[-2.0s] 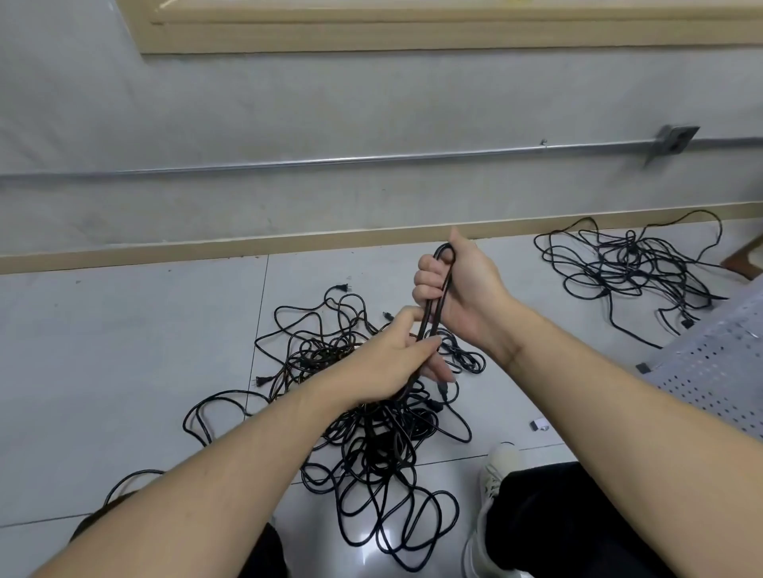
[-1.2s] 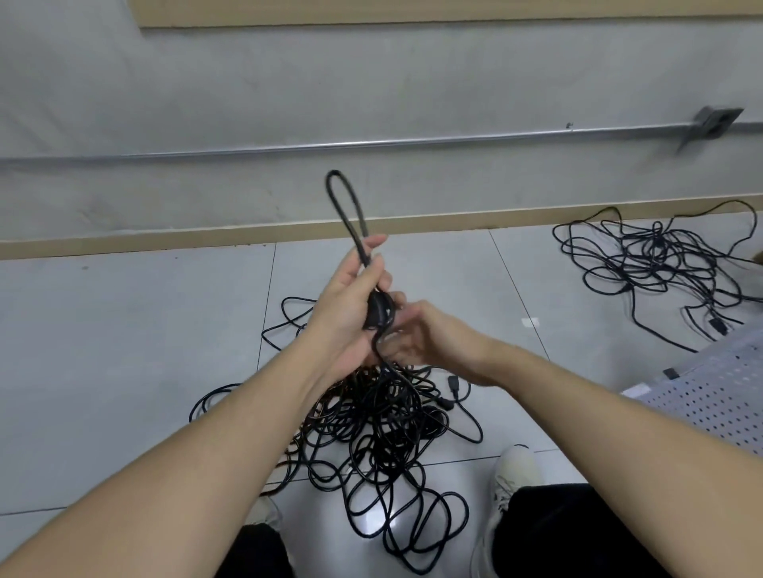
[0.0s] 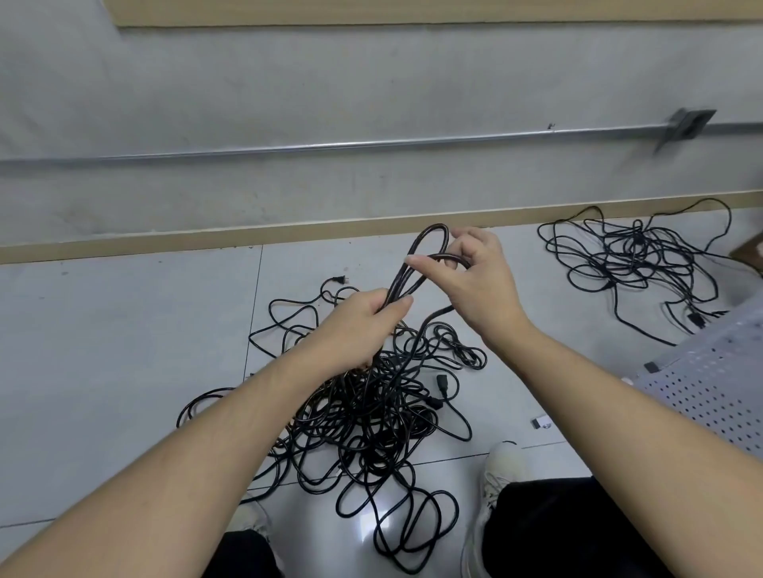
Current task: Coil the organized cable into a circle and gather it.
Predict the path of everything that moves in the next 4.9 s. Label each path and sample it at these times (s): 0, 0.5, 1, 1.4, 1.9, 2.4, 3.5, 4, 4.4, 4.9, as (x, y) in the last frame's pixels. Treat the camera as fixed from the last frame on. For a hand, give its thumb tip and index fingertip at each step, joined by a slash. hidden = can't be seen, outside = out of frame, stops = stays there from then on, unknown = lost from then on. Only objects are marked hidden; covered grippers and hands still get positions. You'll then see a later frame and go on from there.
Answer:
long black power cable: (399, 292) (401, 297) (405, 309) (386, 290) (297, 273) (329, 269) (409, 307) (406, 304) (411, 307) (413, 316)
left hand: (407, 293)/(388, 323) (413, 305)/(386, 338) (430, 327)/(412, 346) (414, 285)/(433, 292) (302, 245)/(317, 241) (344, 242)/(342, 294) (423, 311)/(381, 350) (418, 300)/(426, 350) (427, 312)/(416, 338) (445, 349)/(472, 332)
right hand: (410, 258)/(447, 274) (439, 230)/(433, 252) (434, 230)/(454, 242) (430, 244)/(384, 280) (343, 344)/(374, 369) (404, 283)/(400, 293) (439, 234)/(447, 244) (434, 246)/(429, 264) (444, 224)/(463, 266) (458, 216)/(461, 253)

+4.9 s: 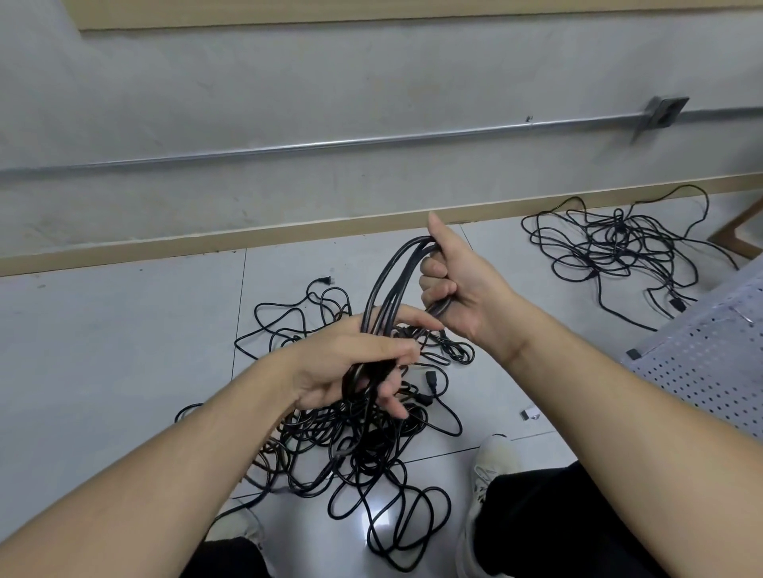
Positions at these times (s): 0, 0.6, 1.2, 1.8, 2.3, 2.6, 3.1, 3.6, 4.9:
long black power cable: (387, 316) (331, 285) (300, 264) (385, 289) (353, 281) (384, 295) (384, 308) (401, 322) (398, 322)
left hand: (418, 347)/(445, 329) (356, 273)/(368, 250) (322, 269)/(339, 264) (413, 301)/(385, 333) (356, 265)/(346, 324) (397, 293)/(370, 348) (392, 301)/(358, 352) (418, 335)/(410, 369) (422, 327)/(413, 351)
right hand: (429, 213)/(435, 250) (352, 370)/(340, 376) (366, 344)/(410, 350) (391, 256)/(428, 264) (394, 288)/(405, 304) (416, 231)/(428, 246) (411, 240)/(401, 264) (419, 230)/(422, 262) (448, 227)/(402, 242)

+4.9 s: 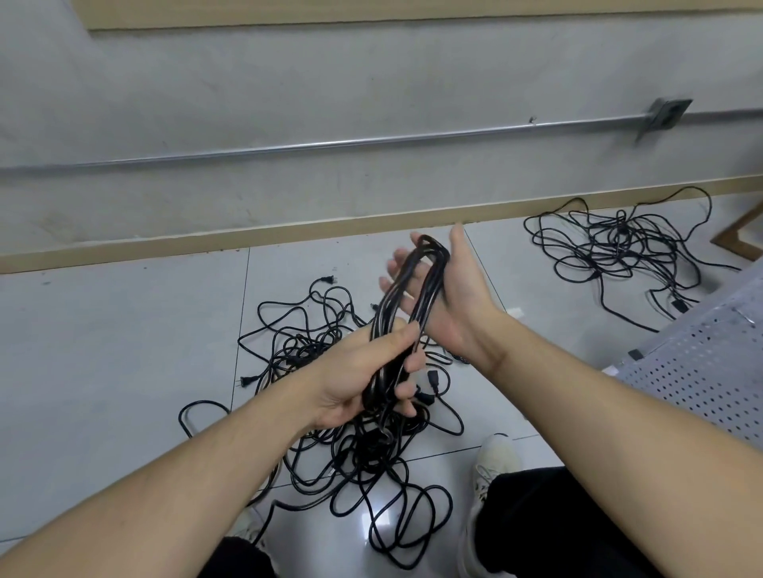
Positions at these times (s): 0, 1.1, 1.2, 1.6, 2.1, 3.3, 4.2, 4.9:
long black power cable: (402, 319) (373, 295) (385, 301) (400, 307) (399, 311) (262, 271) (384, 307) (397, 305)
left hand: (426, 325)/(418, 348) (374, 257)/(360, 343) (414, 293)/(381, 352) (415, 332)/(402, 370) (423, 336)/(394, 363) (280, 246)/(293, 277) (394, 318)/(380, 347) (400, 318)/(416, 343)
right hand: (452, 226)/(406, 241) (414, 253)/(430, 271) (418, 246)/(432, 265) (421, 241)/(448, 234) (418, 236)/(435, 258) (370, 343)/(401, 361) (403, 256)/(423, 285) (414, 231)/(433, 214)

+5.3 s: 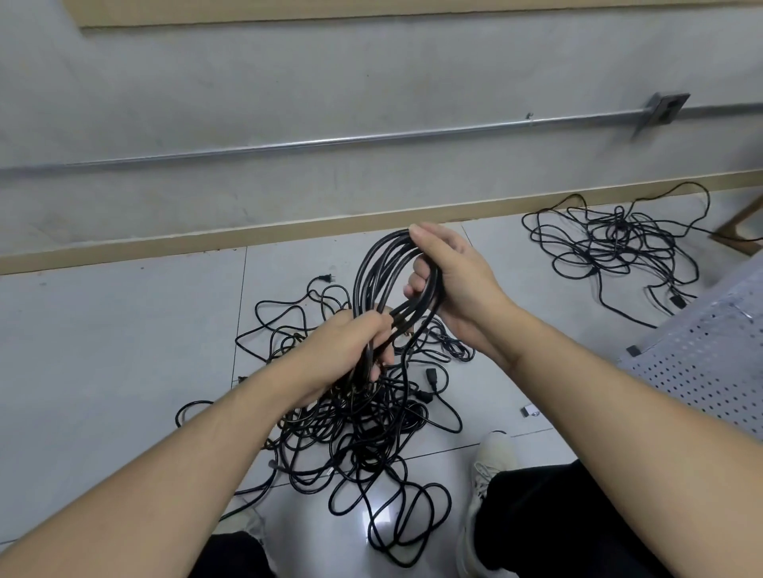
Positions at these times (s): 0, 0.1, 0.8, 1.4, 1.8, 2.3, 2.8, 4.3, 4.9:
long black power cable: (387, 304) (392, 308) (359, 287) (277, 263) (313, 281) (369, 301) (394, 307) (263, 257) (356, 292)
left hand: (387, 322)/(366, 347) (397, 317)/(379, 343) (386, 281)/(394, 288) (300, 255)/(306, 258) (329, 284)/(340, 287) (376, 268)/(405, 309) (403, 341)/(420, 342) (300, 270)/(310, 255) (371, 258)/(402, 294)
right hand: (409, 231)/(415, 229) (412, 227)/(414, 228) (410, 259)/(369, 287) (367, 330)/(404, 343) (387, 281)/(385, 293) (407, 239)/(399, 262) (397, 242)/(443, 231) (356, 335)/(398, 344) (384, 257)/(385, 280)

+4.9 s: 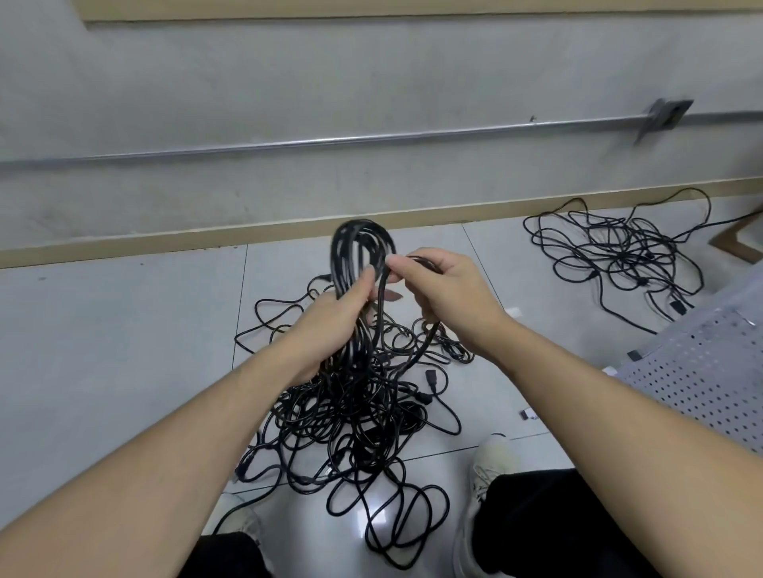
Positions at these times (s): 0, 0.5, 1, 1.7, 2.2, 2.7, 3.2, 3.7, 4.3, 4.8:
long black power cable: (360, 292) (374, 303) (387, 326) (396, 323) (328, 277) (260, 261) (364, 296) (366, 312) (388, 320) (395, 324)
left hand: (375, 259)/(406, 295) (387, 326)/(387, 345) (395, 348)/(413, 365) (419, 344)/(437, 354) (353, 262)/(369, 263) (295, 245)/(303, 249) (370, 255)/(404, 309) (394, 329)/(386, 336) (413, 333)/(411, 359) (424, 355)/(406, 357)
right hand: (389, 257)/(390, 281) (390, 265)/(401, 271) (394, 256)/(410, 244) (402, 237)/(403, 239) (386, 319)/(367, 350) (400, 273)/(408, 295) (394, 263)/(397, 273) (391, 281)/(395, 280) (392, 257)/(400, 245) (403, 237)/(421, 246)

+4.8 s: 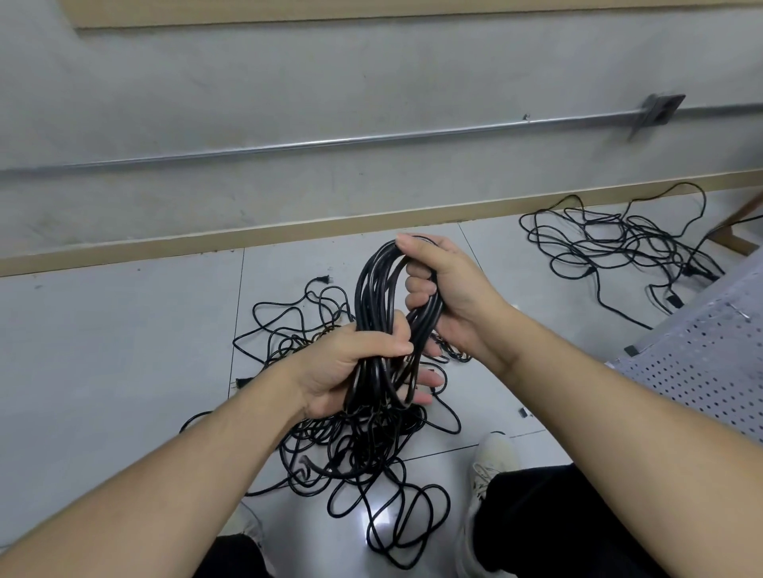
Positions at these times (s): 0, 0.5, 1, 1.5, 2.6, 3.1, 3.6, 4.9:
long black power cable: (389, 324) (350, 289) (286, 275) (337, 297) (387, 325) (385, 331) (385, 327) (298, 274)
left hand: (417, 354)/(400, 356) (385, 290)/(371, 299) (321, 263)/(315, 274) (375, 290)/(379, 300) (406, 340)/(420, 356) (405, 360)/(403, 372) (412, 353)/(395, 360) (325, 270)/(329, 280)
right hand: (395, 237)/(413, 246) (377, 330)/(357, 338) (371, 348)/(405, 356) (378, 279)/(390, 300) (394, 246)/(422, 234) (387, 258)/(405, 245) (392, 249)/(401, 241) (353, 341)/(390, 356)

